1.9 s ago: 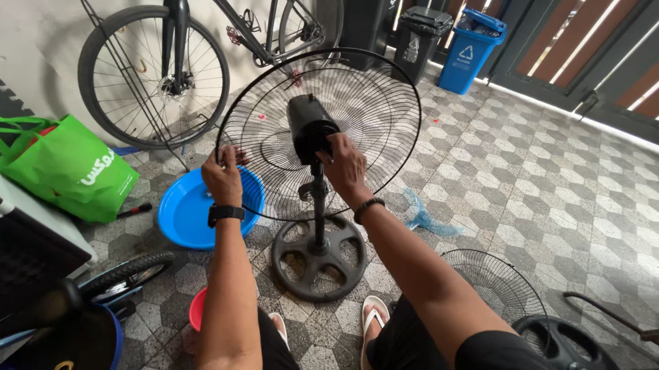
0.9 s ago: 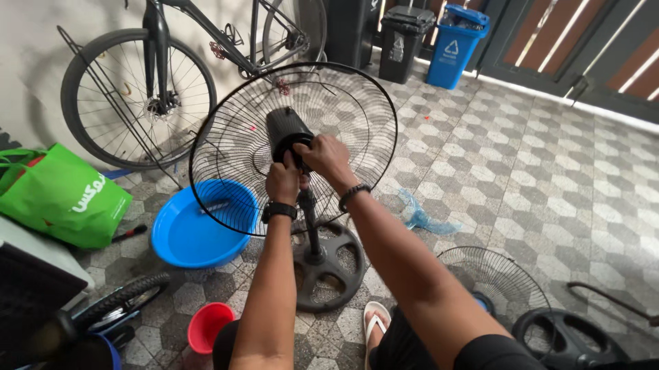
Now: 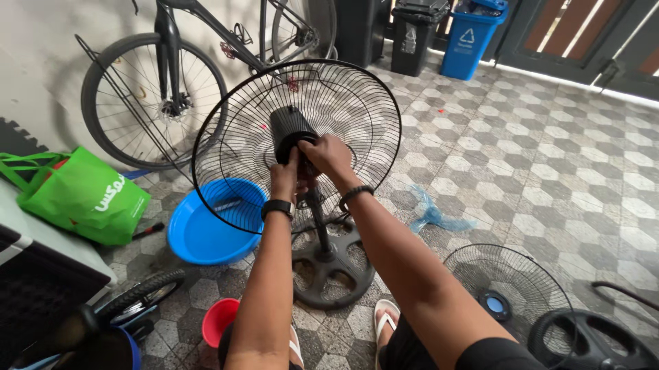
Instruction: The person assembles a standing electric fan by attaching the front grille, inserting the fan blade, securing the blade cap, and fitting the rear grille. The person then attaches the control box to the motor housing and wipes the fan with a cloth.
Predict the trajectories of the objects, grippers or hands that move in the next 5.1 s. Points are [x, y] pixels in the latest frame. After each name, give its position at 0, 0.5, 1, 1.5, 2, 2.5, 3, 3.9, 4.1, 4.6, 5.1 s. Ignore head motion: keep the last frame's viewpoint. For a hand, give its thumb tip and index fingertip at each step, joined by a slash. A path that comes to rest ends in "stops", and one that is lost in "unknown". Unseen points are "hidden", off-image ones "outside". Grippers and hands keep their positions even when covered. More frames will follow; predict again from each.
left hand: [294, 145]/[301, 165] [312, 149]/[300, 156] [282, 154]/[305, 164] [296, 150]/[287, 165] [291, 152]/[291, 164] [287, 156]/[307, 158] [298, 146]/[301, 163] [284, 154]/[306, 171] [286, 161]/[319, 165] [283, 154]/[306, 165] [298, 149]/[298, 167]
right hand: [298, 141]/[314, 153] [320, 153]/[305, 161] [284, 146]/[306, 159] [312, 145]/[310, 168] [316, 148]/[307, 166] [290, 148]/[309, 155] [307, 143]/[316, 158] [308, 148]/[326, 164] [286, 151]/[314, 158] [299, 146]/[309, 161] [315, 149]/[311, 172]

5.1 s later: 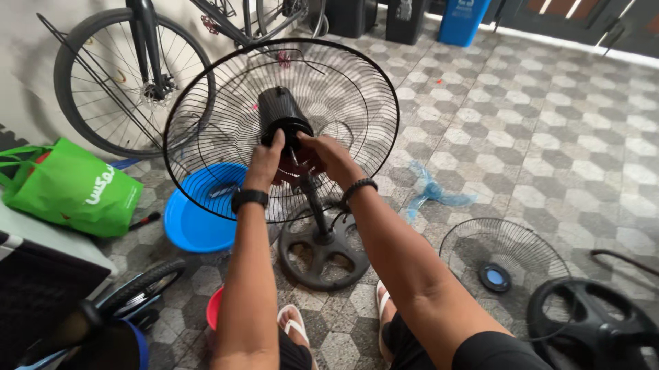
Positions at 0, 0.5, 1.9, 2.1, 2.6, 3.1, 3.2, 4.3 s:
black rear wire grille: [281, 129] [281, 129] [281, 129] [281, 129] [281, 129] [279, 135] [276, 129] [297, 133]
black grille locking ring: [287, 136] [290, 132] [292, 132] [293, 136] [298, 137] [287, 141] [287, 141] [299, 144]
left hand: [283, 133]/[286, 152] [294, 133]/[278, 152] [293, 132]/[272, 139] [301, 130]/[284, 135] [302, 131]/[283, 138] [176, 181]/[174, 176] [179, 184]/[196, 182] [278, 139]/[269, 157]
right hand: [300, 133]/[298, 157] [303, 129]/[294, 151] [304, 132]/[288, 153] [306, 135]/[292, 148] [306, 137]/[289, 151] [397, 138]/[400, 133] [388, 127]/[387, 126] [305, 160]/[303, 156]

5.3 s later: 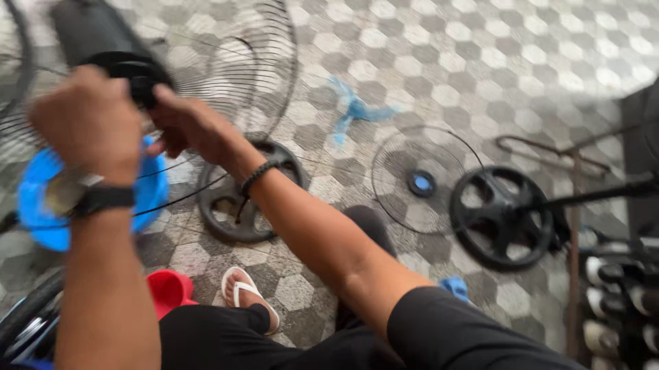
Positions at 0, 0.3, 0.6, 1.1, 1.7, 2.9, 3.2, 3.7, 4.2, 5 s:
black grille locking ring: [134, 84] [141, 109] stops
translucent blue fan blade: [355, 109] [355, 109] [355, 109] [355, 109] [355, 109] [346, 125] [354, 123] [328, 137] [305, 183] [236, 152]
left hand: [122, 81]/[105, 96] [336, 113]/[334, 109] [378, 121]/[371, 124] [340, 156]/[337, 156] [298, 224]/[300, 224] [304, 213]/[303, 215] [309, 210]/[309, 211] [310, 190]/[300, 175] [286, 196]/[278, 195] [76, 225]/[111, 217]
right hand: [159, 86]/[138, 122] [318, 137]/[311, 138] [415, 211]/[417, 221] [373, 184]/[372, 188] [343, 130]/[344, 131] [324, 146]/[324, 141] [321, 137]/[324, 133] [341, 111]/[339, 119] [287, 163]/[284, 168] [185, 231]/[182, 186]

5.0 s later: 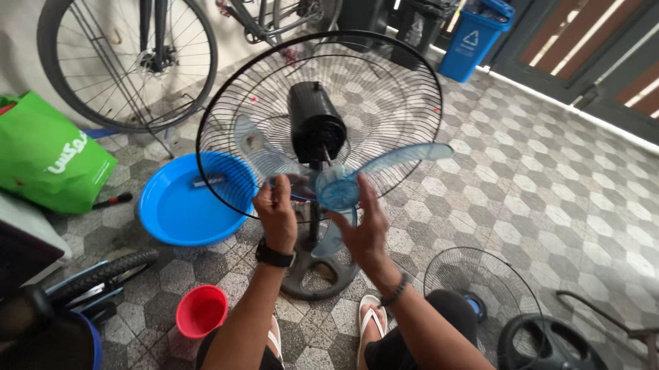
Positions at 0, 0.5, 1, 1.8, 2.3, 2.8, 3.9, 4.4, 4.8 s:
black rear wire grille: [319, 125] [319, 125] [319, 125] [319, 125] [319, 125] [319, 125] [319, 125] [319, 125] [315, 112]
translucent blue fan blade: [338, 189] [339, 197] [357, 207] [381, 203] [339, 173] [326, 165] [324, 161] [318, 159] [335, 143]
left hand: [281, 175]/[296, 181] [276, 187]/[297, 189] [319, 224]/[326, 204] [318, 161]/[318, 162] [309, 152]/[321, 159] [298, 152]/[307, 152] [303, 151]/[308, 152] [135, 163]/[142, 153] [236, 106]/[235, 119]
right hand: [326, 212]/[359, 175] [326, 219]/[360, 181] [337, 224]/[373, 192] [359, 218]/[400, 191] [320, 191]/[359, 161] [312, 182]/[345, 154] [310, 182]/[342, 154] [307, 176]/[341, 151] [325, 161]/[355, 129]

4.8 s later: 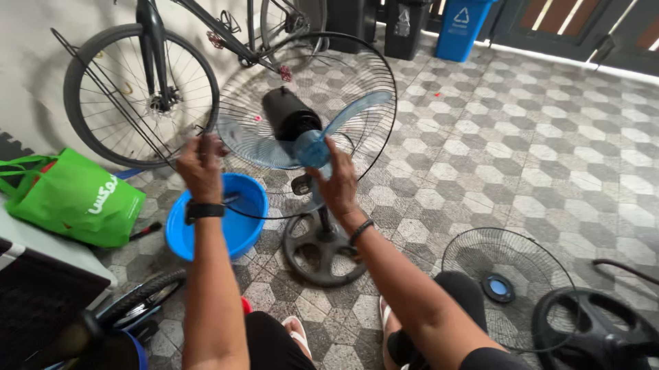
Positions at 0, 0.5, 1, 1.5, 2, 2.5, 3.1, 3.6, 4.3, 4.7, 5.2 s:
translucent blue fan blade: [312, 149] [318, 137] [306, 131] [306, 131] [306, 131] [306, 131] [306, 131] [306, 131] [306, 131] [306, 131] [312, 146]
front wire grille with blue hub: [498, 287] [498, 287] [498, 287] [498, 287] [508, 282] [517, 278] [441, 252] [435, 251] stops
small black blade cap: hidden hidden hidden hidden [419, 288] [419, 288] [419, 288] [419, 288] [423, 241] [346, 174] [321, 162]
left hand: [212, 132]/[216, 143] [220, 133]/[224, 143] [218, 127]/[205, 130] [285, 214]/[308, 212] [281, 196]/[297, 194] [395, 210]/[389, 196] [403, 259]/[394, 257] [394, 255]/[396, 260] [393, 229]/[391, 225] [327, 169]/[324, 167] [264, 145]/[260, 152]
right hand: [307, 167]/[327, 133] [303, 154]/[337, 130] [343, 151]/[338, 172] [439, 255]/[445, 250] unknown

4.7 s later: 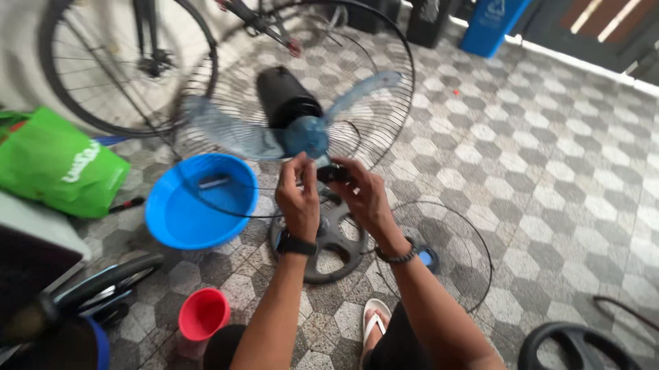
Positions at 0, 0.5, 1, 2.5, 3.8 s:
translucent blue fan blade: [306, 137] [298, 138] [290, 135] [297, 136] [298, 135]
small black blade cap: [332, 174] [305, 158] [302, 145] [303, 149] [307, 147]
left hand: [310, 167]/[308, 164] [244, 132]/[241, 138] [293, 150]/[293, 152] [273, 147]/[273, 149] [278, 159]/[275, 157]
right hand: [335, 186]/[335, 164] [302, 167]/[303, 147] [305, 153]/[302, 135] [300, 161]/[309, 146] [303, 158]/[316, 151]

